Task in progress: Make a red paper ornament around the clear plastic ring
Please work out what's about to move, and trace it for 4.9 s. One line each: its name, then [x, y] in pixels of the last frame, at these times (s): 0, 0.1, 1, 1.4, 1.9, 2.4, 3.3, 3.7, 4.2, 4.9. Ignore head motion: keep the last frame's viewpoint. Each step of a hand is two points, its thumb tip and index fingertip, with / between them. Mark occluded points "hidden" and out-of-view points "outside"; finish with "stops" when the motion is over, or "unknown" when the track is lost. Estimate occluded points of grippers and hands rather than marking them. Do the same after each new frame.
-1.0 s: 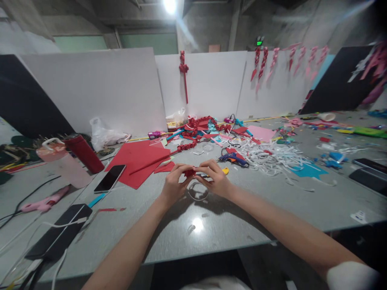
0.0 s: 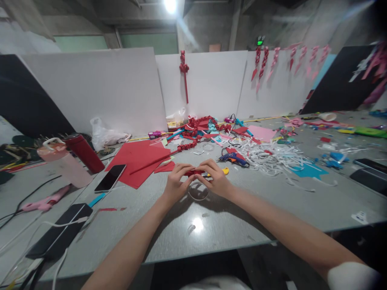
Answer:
red folded paper ornament: [193, 173] [193, 173] [193, 174] [192, 174] [193, 173] [196, 180] [198, 185] stops
left hand: [196, 175]/[197, 170] [197, 176]/[198, 171] [196, 176]/[196, 173] [194, 177]/[195, 172] [194, 177]/[195, 173] [199, 180]/[197, 177] stops

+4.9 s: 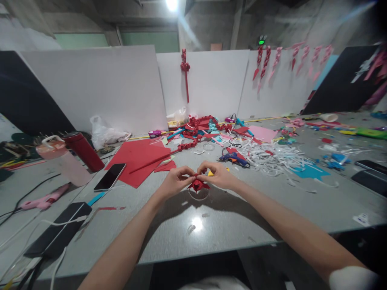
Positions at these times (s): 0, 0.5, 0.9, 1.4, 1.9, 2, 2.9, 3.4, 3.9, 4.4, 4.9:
red folded paper ornament: [198, 183] [196, 180] [196, 175] stops
left hand: [198, 178]/[196, 178] [197, 177]/[195, 176] [200, 178]/[197, 171] [198, 176]/[196, 172] [196, 175]/[196, 173] [195, 175]/[196, 173] [194, 174]/[191, 175] [194, 174]/[193, 174] [193, 173]/[193, 170] stops
right hand: [197, 177]/[199, 177] [198, 177]/[199, 178] [199, 171]/[201, 173] [199, 172]/[200, 175] [200, 174]/[200, 178] [200, 174]/[200, 178] [199, 177]/[198, 181] [199, 175]/[198, 177] [199, 174]/[197, 176] [198, 179]/[194, 180] [195, 178]/[194, 171]

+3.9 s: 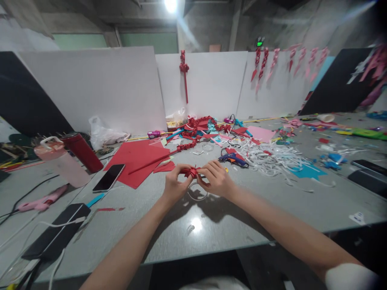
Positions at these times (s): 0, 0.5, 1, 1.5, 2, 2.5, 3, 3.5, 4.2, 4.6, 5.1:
left hand: [192, 173]/[192, 170] [192, 174]/[191, 172] [193, 177]/[193, 171] [195, 179]/[194, 166] [195, 177]/[197, 169] [194, 176]/[196, 170] [194, 176]/[195, 170] [194, 176]/[195, 169] [194, 176]/[195, 170] [194, 177]/[196, 171] [199, 182]/[200, 177]

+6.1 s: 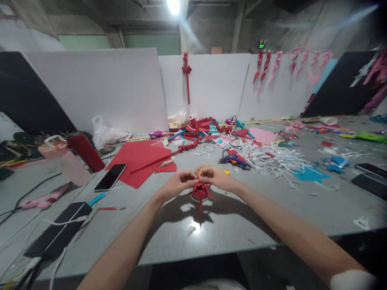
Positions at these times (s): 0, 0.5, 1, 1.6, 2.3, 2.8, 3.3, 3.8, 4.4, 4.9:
red folded paper ornament: [201, 191] [200, 192] [198, 191] [198, 190] [198, 189] [198, 188] [197, 182] [197, 178] stops
left hand: [200, 182]/[197, 184] [201, 184]/[199, 185] [199, 183]/[197, 184] [199, 182]/[196, 182] [198, 181]/[195, 184] [196, 181]/[195, 182] [197, 179]/[197, 178] stops
right hand: [198, 180]/[201, 182] [199, 184]/[202, 185] [197, 183]/[200, 184] [197, 183]/[199, 183] [196, 182]/[199, 181] [196, 180]/[198, 180] [199, 176]/[199, 177] [199, 173]/[200, 175] [199, 174]/[200, 174] [201, 176]/[199, 178]

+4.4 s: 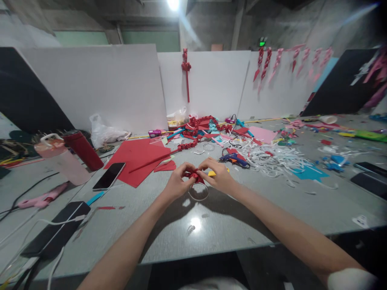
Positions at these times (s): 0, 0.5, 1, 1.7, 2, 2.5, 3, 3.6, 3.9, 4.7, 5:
right hand: [198, 173]/[199, 173] [201, 175]/[199, 177] [200, 176]/[198, 178] [199, 178]/[202, 183] [199, 178]/[199, 182] [201, 176]/[197, 176] [200, 178]/[197, 178] [199, 177]/[197, 178] [203, 168]/[202, 171] [195, 176]/[196, 174] [199, 175]/[199, 170]

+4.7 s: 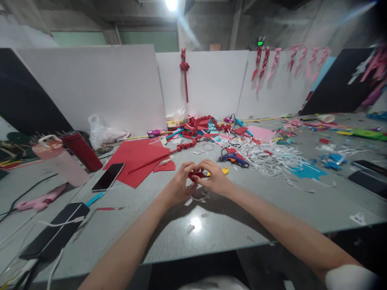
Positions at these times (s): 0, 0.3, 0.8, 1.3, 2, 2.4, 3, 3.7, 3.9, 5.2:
red folded paper ornament: [195, 174] [197, 172] [197, 173] [195, 173] [194, 172] [194, 172] [195, 176] [196, 185] [197, 185] [196, 182]
left hand: [195, 182]/[199, 166] [195, 180]/[199, 168] [196, 179]/[199, 170] [196, 178]/[198, 169] [195, 178]/[197, 172] [196, 178]/[197, 171] [197, 181]/[198, 175] [199, 181]/[195, 181] [199, 180]/[196, 180] [197, 177]/[195, 178]
right hand: [194, 176]/[195, 174] [198, 175]/[198, 170] [198, 176]/[199, 170] [198, 175]/[198, 170] [199, 175]/[197, 170] [198, 174]/[196, 169] [197, 177]/[199, 175] [196, 179]/[197, 181] [196, 178]/[197, 180] [196, 178]/[201, 180]

